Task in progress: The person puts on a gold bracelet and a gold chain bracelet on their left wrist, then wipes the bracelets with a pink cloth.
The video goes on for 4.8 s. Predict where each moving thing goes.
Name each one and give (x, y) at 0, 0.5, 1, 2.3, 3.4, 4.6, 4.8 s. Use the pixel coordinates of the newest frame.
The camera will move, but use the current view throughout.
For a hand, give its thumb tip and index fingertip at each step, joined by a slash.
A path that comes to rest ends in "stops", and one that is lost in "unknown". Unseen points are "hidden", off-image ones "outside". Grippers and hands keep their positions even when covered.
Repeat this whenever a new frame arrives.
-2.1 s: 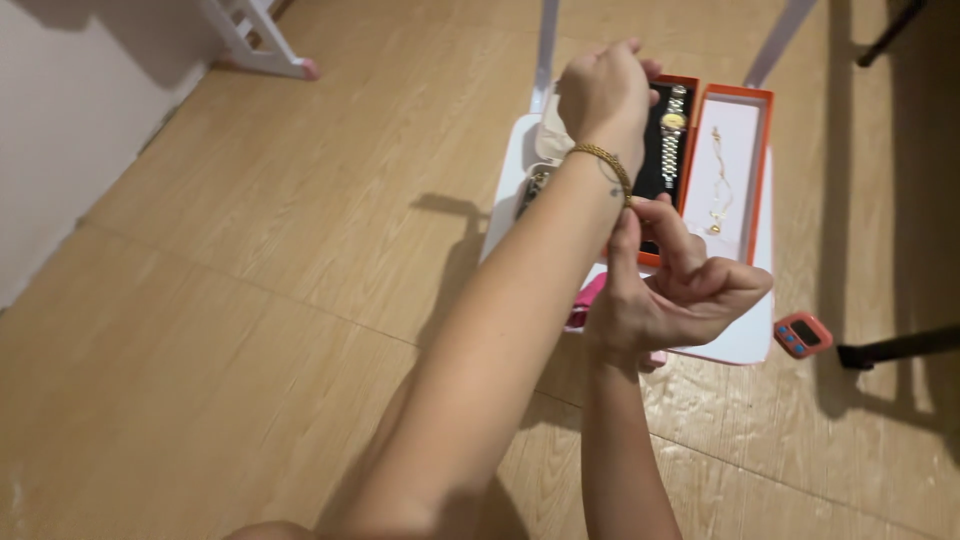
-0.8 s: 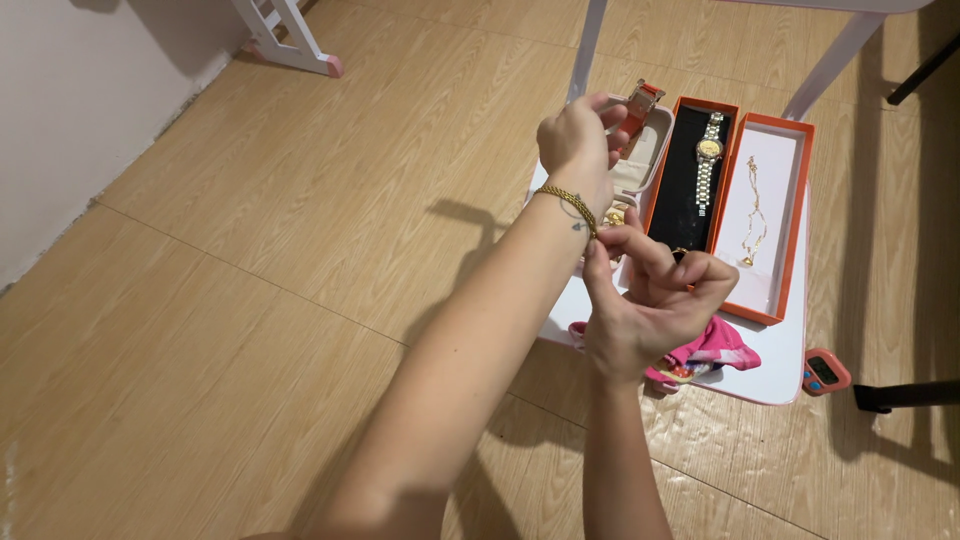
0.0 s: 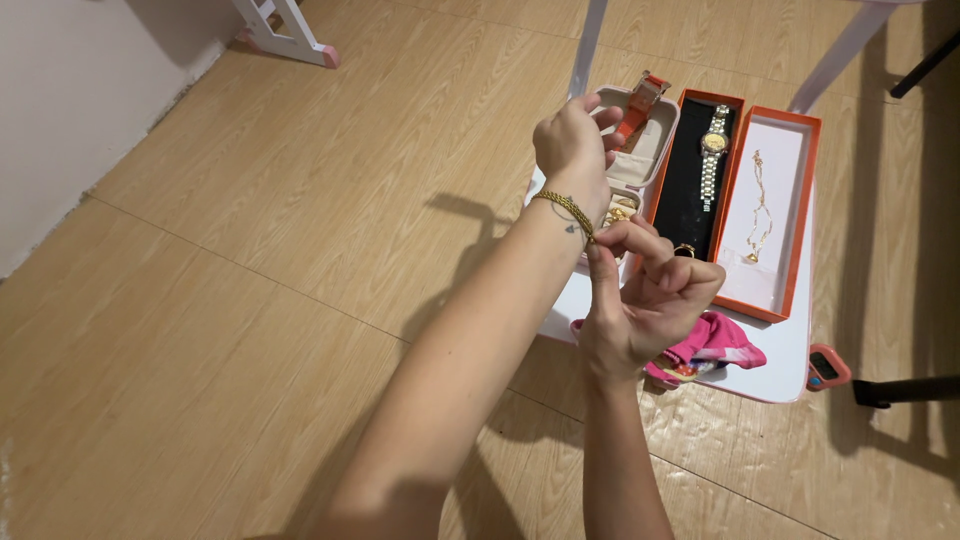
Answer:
pink patterned cloth: (702, 347) (702, 347) (702, 347) (702, 347) (702, 347) (910, 209) (873, 172)
left hand: (584, 104)/(600, 99) (652, 53)/(684, 50) (668, 32)/(706, 25) (669, 242)/(665, 232) (677, 118)/(683, 97) (663, 238)/(660, 241) (696, 207)/(701, 184)
right hand: (597, 245)/(657, 277) (601, 247)/(673, 268) (592, 272)/(659, 288) (525, 390)/(491, 290) (726, 193)/(727, 166) (896, 142)/(859, 155) (855, 140)/(840, 132)

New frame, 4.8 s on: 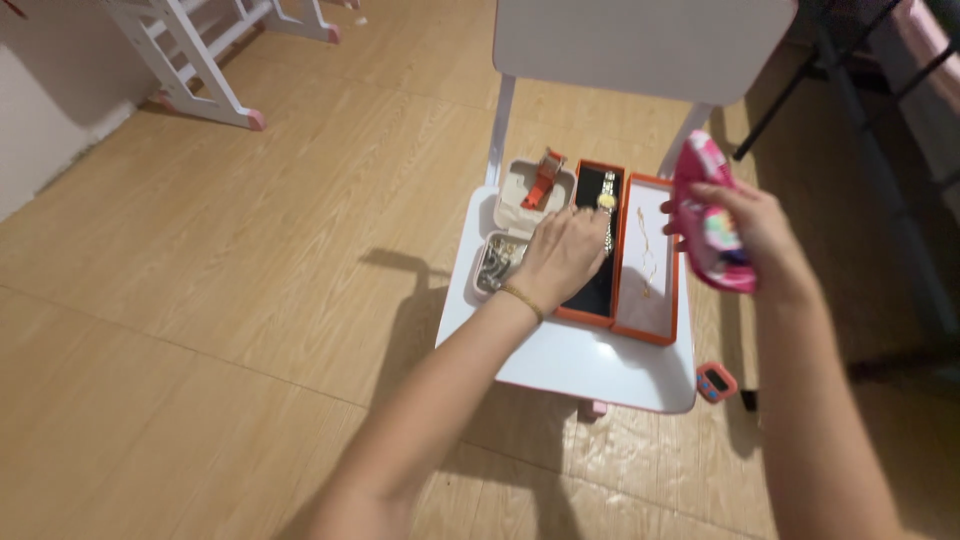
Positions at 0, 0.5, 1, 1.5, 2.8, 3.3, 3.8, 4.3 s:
pink patterned cloth: (710, 214) (662, 175) (613, 171) (668, 173) (588, 265) stops
left hand: (598, 246)/(599, 227) (643, 164)/(633, 161) (602, 165)/(610, 153) (629, 156)/(643, 119) outside outside (686, 79)/(690, 91) (609, 244)/(605, 236)
right hand: (695, 192)/(687, 186) (665, 141)/(653, 142) (613, 157)/(617, 148) (682, 132)/(666, 120) (510, 256)/(524, 224) (493, 260)/(496, 268) (519, 319)/(485, 257) (549, 308)/(550, 286)

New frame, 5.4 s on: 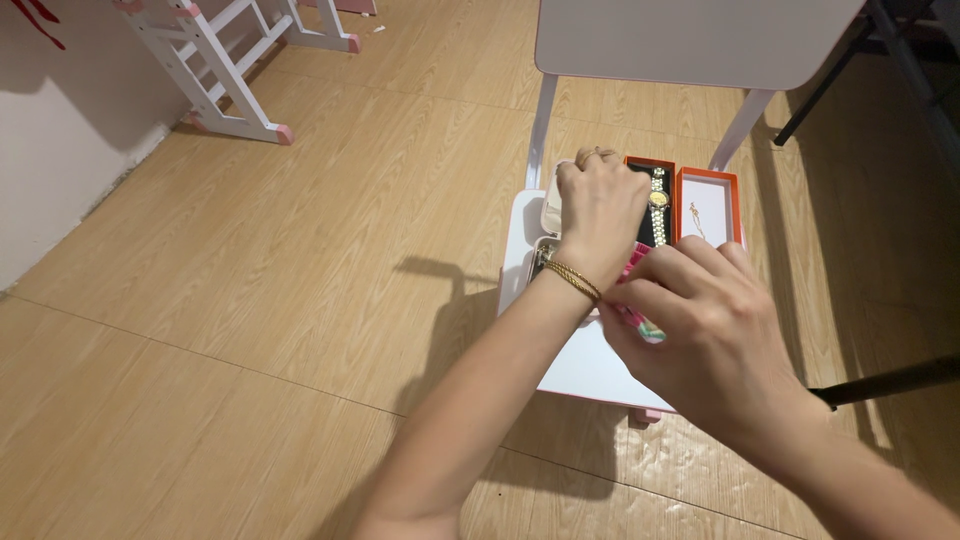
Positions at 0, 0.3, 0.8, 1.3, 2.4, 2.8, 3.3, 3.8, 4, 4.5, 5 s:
left hand: (616, 191)/(611, 199) (626, 172)/(622, 179) (625, 156)/(606, 175) (599, 191)/(602, 188) (623, 204)/(603, 212) (620, 228)/(601, 229) (639, 251)/(619, 243) (625, 251)/(602, 239) (633, 235)/(606, 221) (595, 191)/(586, 196) (603, 187)/(596, 190)
right hand: (609, 308)/(622, 304) (595, 313)/(613, 302) (567, 300)/(579, 301) (582, 304)/(596, 296) (577, 298)/(593, 298) (580, 307)/(596, 306) (581, 304)/(592, 300) (559, 303)/(579, 286) (601, 293)/(615, 296) (584, 309)/(594, 300) (593, 312)/(604, 296)

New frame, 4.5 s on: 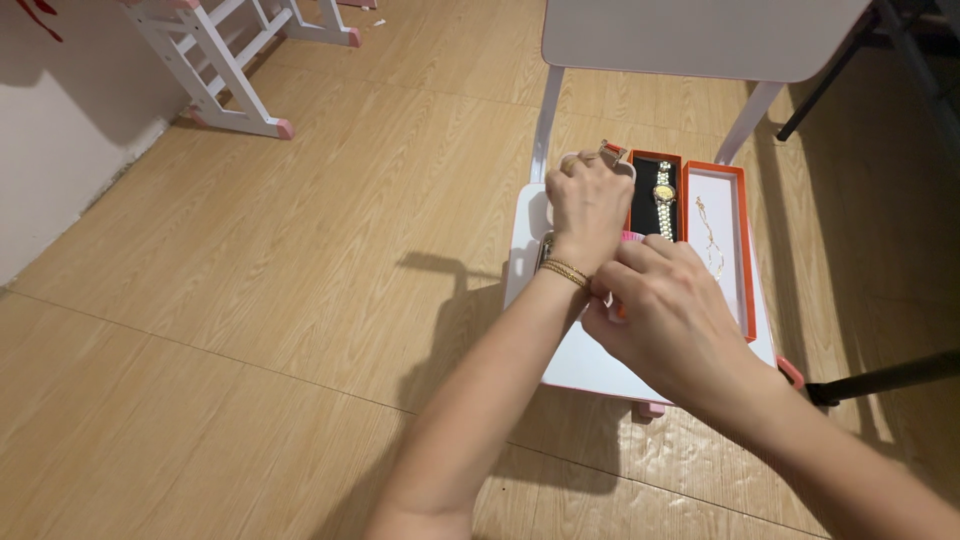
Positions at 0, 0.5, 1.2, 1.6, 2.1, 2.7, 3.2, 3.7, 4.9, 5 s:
left hand: (599, 187)/(590, 192) (607, 182)/(601, 186) (633, 226)/(615, 226) (656, 230)/(637, 210) (667, 225)/(650, 222) (576, 187)/(578, 185) (595, 184)/(598, 176) (611, 171)/(607, 171) (611, 216)/(592, 220) (614, 219)/(591, 219)
right hand: (590, 304)/(600, 295) (599, 307)/(611, 291) (589, 307)/(588, 291) (595, 292)/(588, 268) (613, 302)/(603, 278) (580, 291)/(588, 286) (593, 288)/(601, 276) (588, 294)/(600, 276) (577, 287)/(590, 286) (571, 284)/(582, 281)

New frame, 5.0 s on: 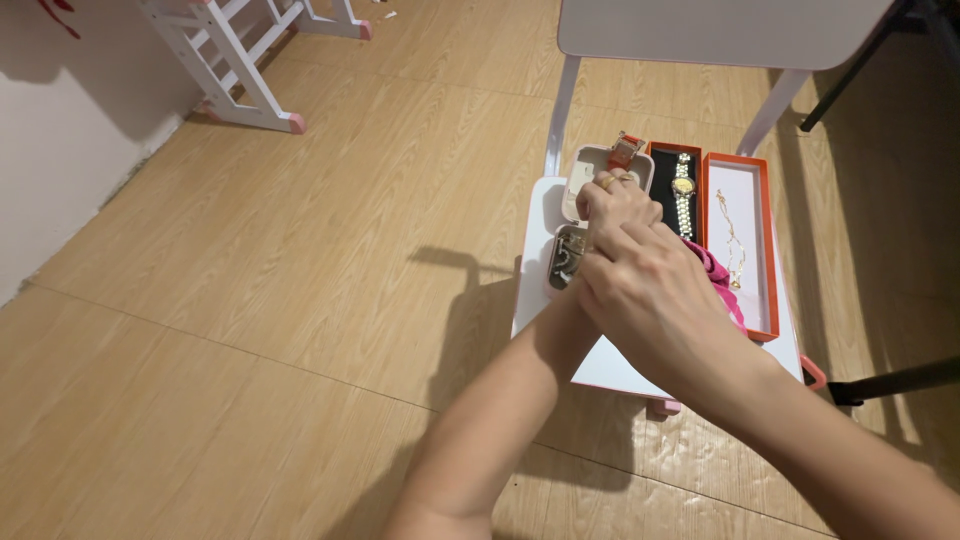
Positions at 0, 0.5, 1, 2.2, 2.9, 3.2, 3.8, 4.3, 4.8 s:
left hand: (630, 215)/(606, 215) (639, 232)/(617, 225) (637, 180)/(630, 182) (670, 237)/(653, 229) (649, 192)/(639, 194) (651, 80)/(668, 90) (606, 58)/(621, 65) (631, 39)/(654, 40) (646, 53)/(669, 55)
right hand: (589, 282)/(601, 279) (596, 267)/(596, 255) (623, 306)/(630, 290) (603, 270)/(619, 253) (624, 318)/(618, 257) (595, 281)/(611, 265) (587, 279)/(595, 262) (587, 260)/(592, 247) (589, 279)/(591, 266)

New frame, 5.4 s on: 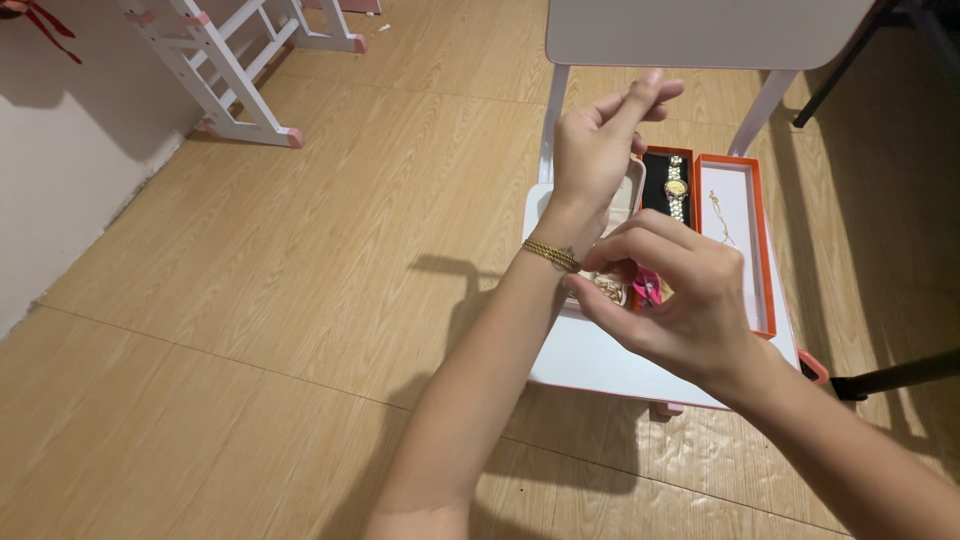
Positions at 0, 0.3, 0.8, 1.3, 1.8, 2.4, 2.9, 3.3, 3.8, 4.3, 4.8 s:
pink patterned cloth: (654, 287) (654, 287) (712, 290) (809, 190) (774, 191) (648, 326) (641, 338) (699, 241) (668, 297) (618, 292) (863, 123)
left hand: (660, 68)/(680, 80) (679, 106)/(662, 120) (672, 220)/(654, 219) (756, 184)/(747, 150) (737, 192)/(741, 184) (732, 362)/(740, 335) (628, 385)/(610, 346) (721, 285)/(725, 263) (630, 240)/(620, 238) (592, 219)/(590, 223) (678, 125)/(686, 131)
right hand: (579, 280)/(599, 263) (627, 255)/(637, 242) (664, 279)/(671, 264) (781, 158)/(766, 139) (763, 143)/(738, 132) (650, 374)/(623, 351) (654, 407)/(619, 364) (668, 232)/(647, 207) (612, 323)/(577, 286) (565, 319)/(545, 285) (843, 90)/(825, 94)

